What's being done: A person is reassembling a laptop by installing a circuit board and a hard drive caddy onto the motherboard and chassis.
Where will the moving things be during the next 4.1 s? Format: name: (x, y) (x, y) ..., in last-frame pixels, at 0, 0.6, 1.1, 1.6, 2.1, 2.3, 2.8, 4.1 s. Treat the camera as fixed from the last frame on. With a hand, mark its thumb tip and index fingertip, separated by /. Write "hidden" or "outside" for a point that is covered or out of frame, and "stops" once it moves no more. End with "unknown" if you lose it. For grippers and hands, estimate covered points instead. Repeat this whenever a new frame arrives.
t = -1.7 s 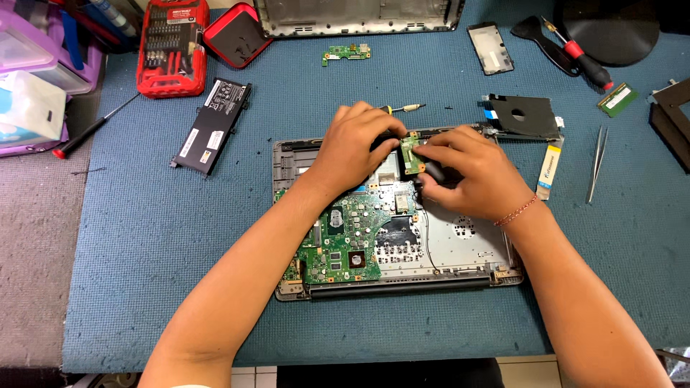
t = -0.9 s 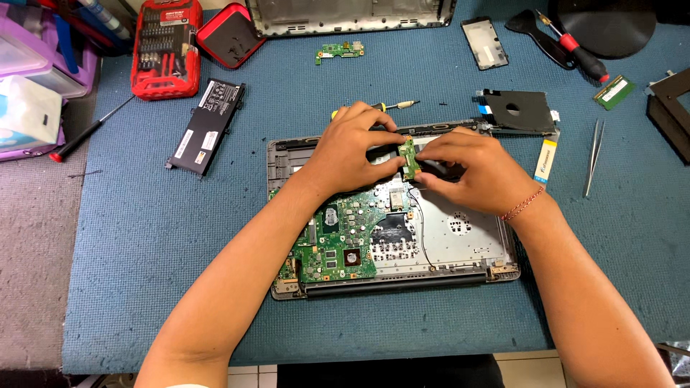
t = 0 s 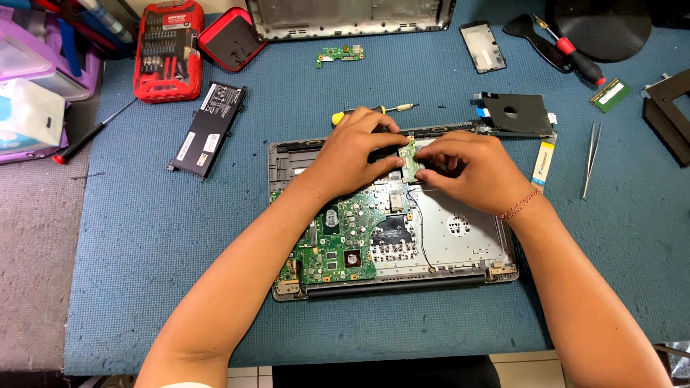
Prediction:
left hand: (404, 163)/(404, 144) (403, 167)/(405, 145) (403, 166)/(406, 145) (404, 166)/(402, 127) (403, 161)/(400, 132) (403, 162)/(401, 134) (406, 163)/(400, 140) (395, 216)/(404, 143)

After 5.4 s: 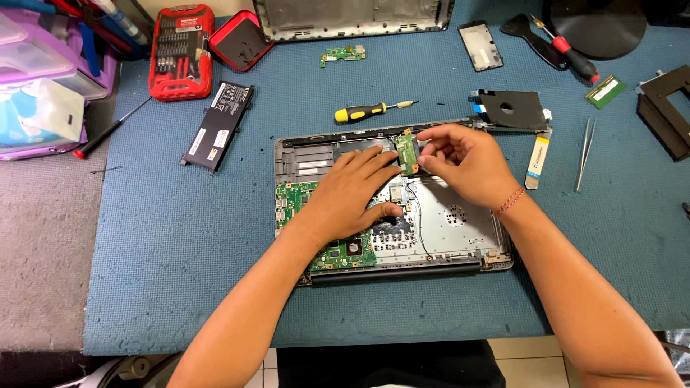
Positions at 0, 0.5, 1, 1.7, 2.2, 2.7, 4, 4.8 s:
left hand: (404, 213)/(398, 171) (405, 211)/(397, 171) (405, 208)/(398, 163) (401, 203)/(394, 160) stops
right hand: (423, 165)/(417, 140) (426, 163)/(417, 143) (420, 164)/(417, 143) (412, 166)/(409, 149) stops

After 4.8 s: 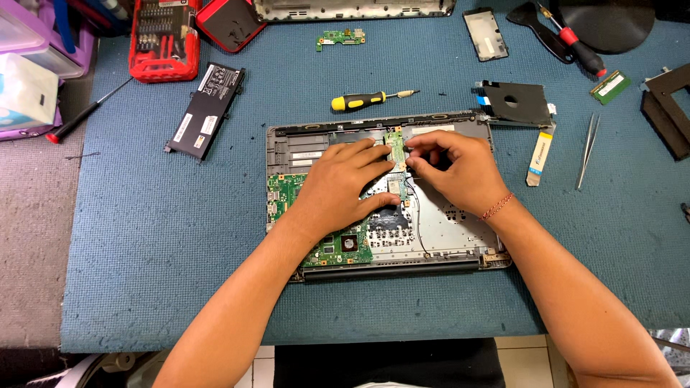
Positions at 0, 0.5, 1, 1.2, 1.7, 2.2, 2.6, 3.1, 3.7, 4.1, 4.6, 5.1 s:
black hard drive caddy with blue tab: (515, 103) (515, 103) (515, 103) (515, 103) (518, 102) (477, 132) (452, 141) stops
left hand: (399, 199)/(392, 165) (402, 197)/(393, 163) (404, 201)/(398, 165) (404, 205)/(404, 163) (404, 203)/(402, 158) (405, 195)/(391, 149) (397, 179)/(398, 152) (388, 175)/(389, 155) (385, 173)/(387, 154) (385, 173)/(387, 154) stops
right hand: (414, 162)/(410, 146) (419, 159)/(412, 143) (503, 95)/(502, 83) (514, 116)/(522, 68) (515, 129)/(512, 77) (474, 163)/(465, 100) (452, 175)/(446, 123) (447, 174)/(444, 140) (455, 166)/(452, 133) (453, 163)/(448, 132) (455, 167)/(450, 132) (469, 147)/(470, 138)

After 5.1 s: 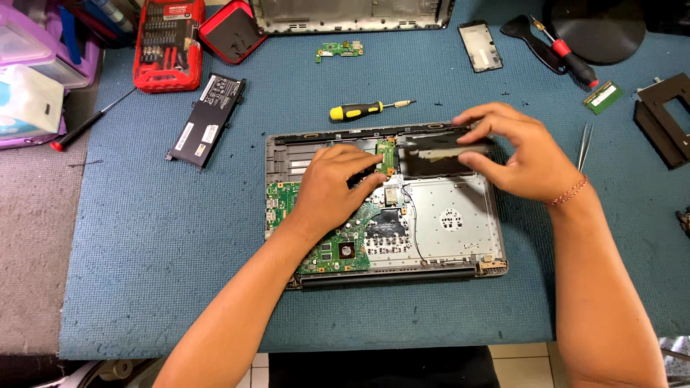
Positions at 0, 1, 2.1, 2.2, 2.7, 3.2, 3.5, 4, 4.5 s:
black hard drive caddy with blue tab: (440, 154) (437, 152) (434, 154) (434, 153) (433, 155) (435, 156) (434, 155) (423, 156) (421, 155)
right hand: (463, 156)/(464, 148) (446, 180)/(440, 126) (436, 183)/(428, 149) (436, 183)/(427, 152) (436, 183)/(428, 157) (440, 179)/(430, 161) (428, 181)/(424, 150) (411, 179)/(400, 170) (407, 178)/(397, 170)

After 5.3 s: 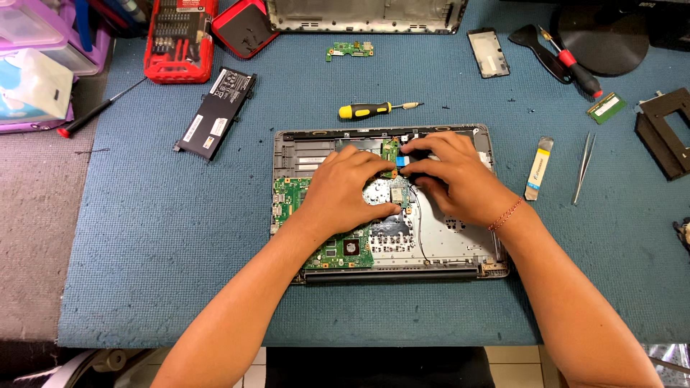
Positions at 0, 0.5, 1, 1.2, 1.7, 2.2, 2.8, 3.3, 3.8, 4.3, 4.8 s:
left hand: (395, 209)/(393, 168) (396, 209)/(393, 168) (401, 210)/(394, 168) (405, 199)/(394, 168) (389, 178)/(392, 170) (390, 176)/(388, 167) (393, 177)/(389, 168) (395, 177)/(389, 168) (393, 178)/(389, 169) (391, 177)/(388, 167) (388, 169)/(384, 161)
right hand: (418, 178)/(405, 173) (418, 180)/(406, 176) (418, 182)/(405, 171) (415, 179)/(407, 172) (417, 178)/(409, 172) (415, 179)/(409, 171) (425, 180)/(414, 149) (433, 157)/(418, 141) (423, 182)/(422, 138) (422, 188)/(413, 180) (418, 179)/(411, 168)

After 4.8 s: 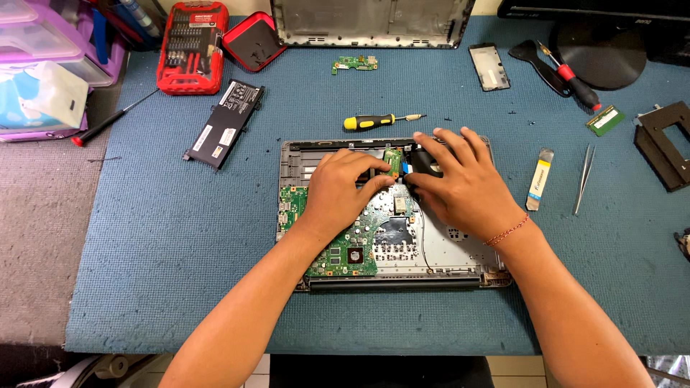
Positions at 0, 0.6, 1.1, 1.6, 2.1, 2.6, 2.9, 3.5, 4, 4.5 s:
small rectangular green circuit board: (392, 163) (392, 165) (393, 166) (397, 167) (401, 169) stops
black hard drive caddy with blue tab: (429, 164) (427, 164) (423, 165) (457, 144) (464, 138) (461, 148) (468, 146) (462, 146) stops
left hand: (392, 178)/(388, 170) (394, 181)/(389, 172) (396, 183)/(391, 175) (399, 187)/(394, 179) (404, 190)/(397, 182) (403, 189)/(401, 173) (400, 187)/(397, 172) (403, 192)/(399, 167) (403, 192)/(400, 166) (412, 195)/(409, 162)
right hand: (422, 188)/(414, 177) (417, 187)/(413, 178) (411, 186)/(413, 179) (439, 161)/(447, 150) (442, 157)/(455, 148) (438, 171)/(448, 158) (441, 166)/(450, 151) (439, 167)/(443, 151) stops

